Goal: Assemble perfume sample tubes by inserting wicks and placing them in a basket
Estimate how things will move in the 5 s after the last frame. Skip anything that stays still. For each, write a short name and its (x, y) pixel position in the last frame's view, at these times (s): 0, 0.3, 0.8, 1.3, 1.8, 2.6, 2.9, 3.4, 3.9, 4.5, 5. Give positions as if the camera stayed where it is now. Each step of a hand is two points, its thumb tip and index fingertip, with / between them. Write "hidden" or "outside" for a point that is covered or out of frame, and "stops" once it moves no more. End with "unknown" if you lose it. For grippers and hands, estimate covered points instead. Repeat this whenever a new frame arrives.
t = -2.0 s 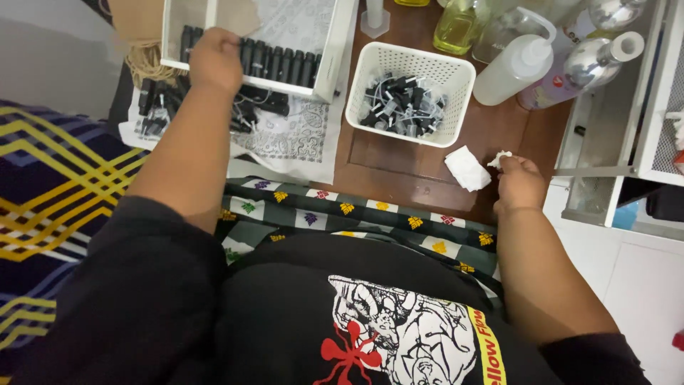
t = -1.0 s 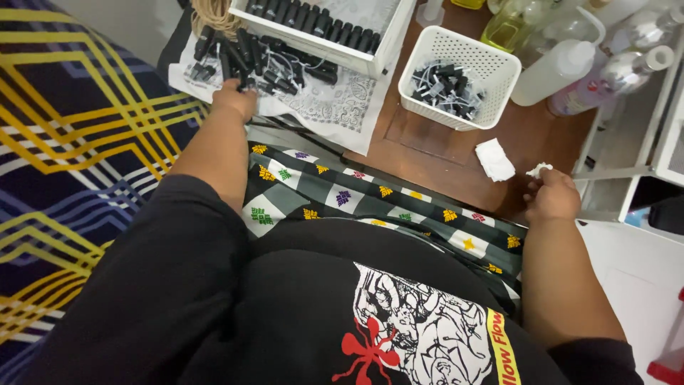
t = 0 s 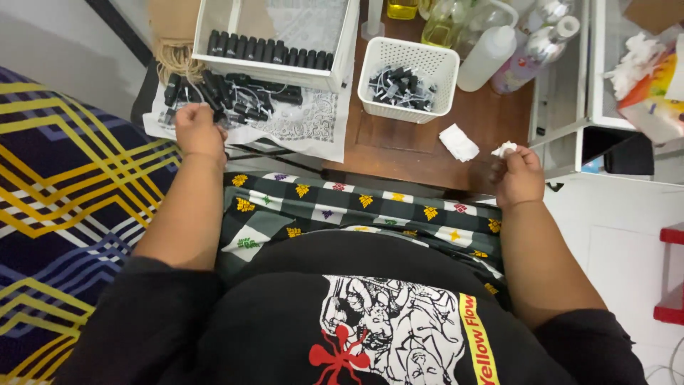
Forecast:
small crumpled white tissue: (504, 150) (490, 141) (401, 191) (391, 188) (398, 185) (423, 160) (464, 138) (379, 187) (416, 161) (429, 138) (438, 120)
black spray pump head: hidden (274, 128) (370, 219) (365, 204) (368, 201) (355, 199) (348, 196) (352, 195) (356, 202) (352, 196) (349, 192)
thin clear dip tube: (199, 94) (274, 71) (398, 154) (399, 157) (405, 157) (397, 184) (391, 167) (376, 155) (396, 187) (381, 146) (454, 96)
left hand: (208, 109)/(204, 108) (279, 103)/(277, 104) (381, 196)/(388, 191) (381, 196)/(379, 205) (390, 200)/(383, 199) (372, 200)/(374, 202) (366, 200)/(367, 202) (368, 196)/(368, 201) (373, 205)/(371, 208) (369, 188)/(369, 191) (357, 176)/(364, 178)
right hand: (506, 150)/(511, 149) (495, 146)/(503, 142) (403, 199)/(406, 187) (381, 193)/(380, 183) (392, 188)/(393, 185) (419, 160)/(423, 160) (460, 138)/(459, 140) (376, 187)/(374, 183) (412, 163)/(414, 162) (376, 173)/(369, 177) (440, 113)/(443, 115)

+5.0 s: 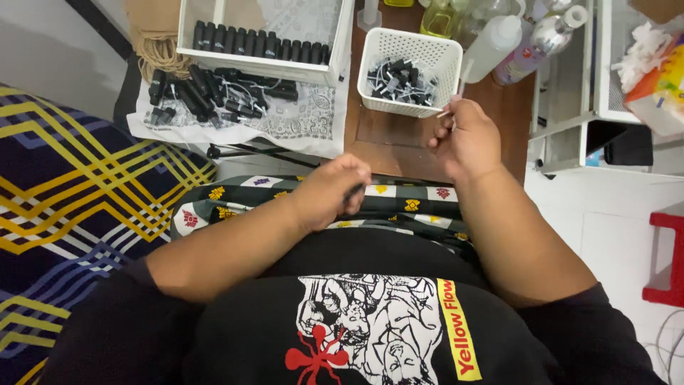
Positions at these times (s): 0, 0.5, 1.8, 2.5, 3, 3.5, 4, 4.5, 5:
small crumpled white tissue: (445, 113) (418, 94) (398, 176) (399, 188) (406, 189) (425, 194) (410, 180) (426, 158) (440, 176)
black spray pump head: (354, 191) (339, 144) (371, 177) (381, 187) (387, 185) (406, 197) (398, 180) (403, 148) (421, 158)
small clear plastic cap: hidden hidden hidden hidden hidden (392, 199) (387, 181) (390, 145) (412, 153)
left hand: (363, 174)/(369, 176) (332, 145)/(334, 134) (385, 183)/(379, 159) (377, 164)/(382, 178) (383, 176)/(387, 178) (412, 205)/(406, 184) (407, 190)/(403, 170) (407, 149)/(401, 148) (416, 163)/(425, 147)
right hand: (446, 106)/(449, 108) (405, 85)/(405, 81) (409, 173)/(393, 162) (394, 195)/(389, 177) (401, 198)/(401, 182) (414, 203)/(411, 193) (407, 181)/(409, 174) (420, 162)/(424, 148) (443, 157)/(426, 151)

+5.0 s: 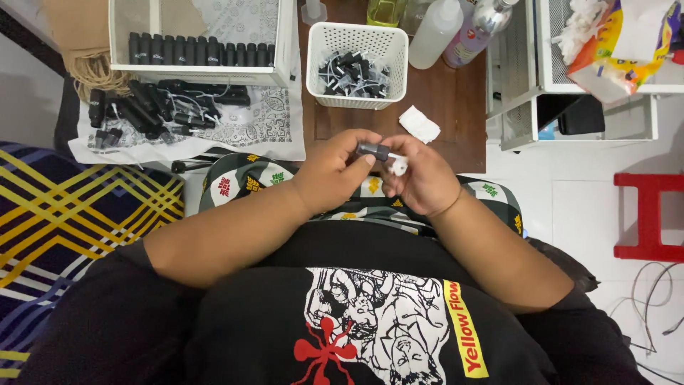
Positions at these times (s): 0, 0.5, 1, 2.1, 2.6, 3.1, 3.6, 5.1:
small crumpled white tissue: (399, 166) (394, 180) hidden (370, 196) hidden hidden hidden (393, 126)
black spray pump head: (376, 151) (372, 174) (375, 200) (358, 180) (381, 159) (379, 136) (379, 121) (396, 96)
small clear plastic cap: (364, 148) (360, 171) hidden hidden (319, 184) (242, 188) (240, 185) (265, 166)
left hand: (370, 157)/(377, 140) (367, 177)/(364, 173) (370, 187)/(362, 209) (356, 176)/(353, 186) (326, 166)/(330, 185) (224, 187)/(232, 195) (232, 187)/(240, 188) (263, 166)/(270, 159)
right hand: (399, 147)/(382, 143) (363, 182)/(369, 181) (361, 211)/(375, 209) (341, 211)/(348, 158) (365, 171)/(370, 149) (364, 144)/(368, 132) (367, 132)/(367, 119) (390, 110)/(388, 78)

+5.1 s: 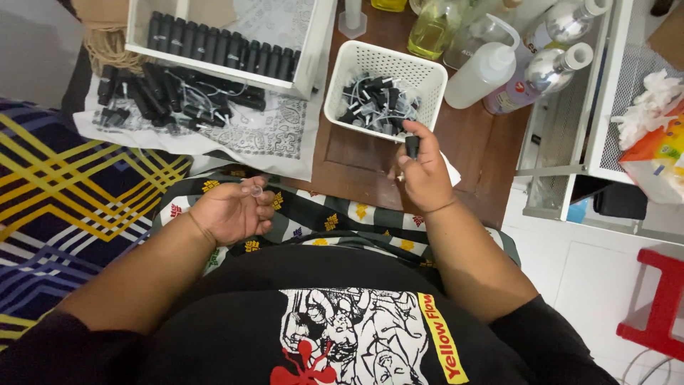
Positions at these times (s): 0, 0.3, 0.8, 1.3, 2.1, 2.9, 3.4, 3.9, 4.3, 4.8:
small crumpled white tissue: (401, 176) (413, 146) (382, 163) (337, 253) (284, 275) (281, 253) (276, 275) (283, 256) (295, 250) (320, 229)
black spray pump head: (411, 145) (411, 130) hidden hidden hidden hidden hidden hidden hidden hidden
small clear plastic cap: (254, 190) (246, 192) (240, 191) (284, 250) (288, 241) (280, 247) (268, 259) (253, 272) (286, 241) (318, 210)
left hand: (252, 191)/(262, 183) (241, 190)/(247, 193) (234, 197)/(246, 186) (273, 255)/(300, 236) (281, 243)/(298, 230) (290, 254)/(302, 235) (283, 243)/(296, 251) (280, 269)/(286, 249) (290, 244)/(300, 240) (310, 223)/(312, 229)
right hand: (401, 158)/(407, 124) (394, 143)/(432, 106) (381, 168)/(379, 152) (331, 268)/(331, 240) (283, 287)/(279, 268) (285, 267)/(286, 262) (286, 280)/(294, 280) (297, 257)/(299, 252) (299, 253)/(303, 247) (321, 232)/(324, 233)

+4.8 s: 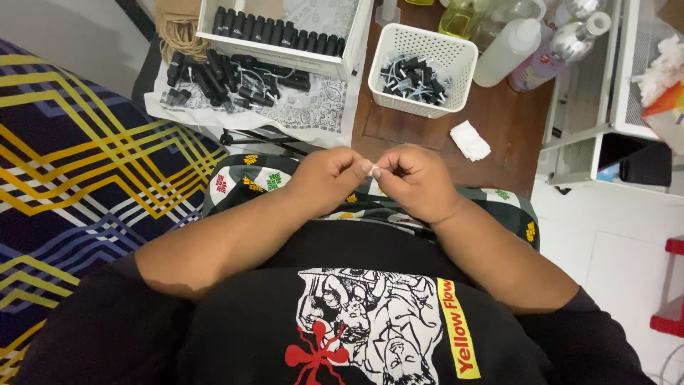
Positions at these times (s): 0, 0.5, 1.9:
small crumpled white tissue: (374, 170) (407, 144) hidden
small clear plastic cap: (372, 154) (390, 139) hidden
left hand: (366, 164)/(365, 173) (396, 148)/(394, 135) (301, 153)/(277, 138)
right hand: (375, 173)/(378, 174) (411, 145)/(413, 144) (521, 114)/(526, 125)

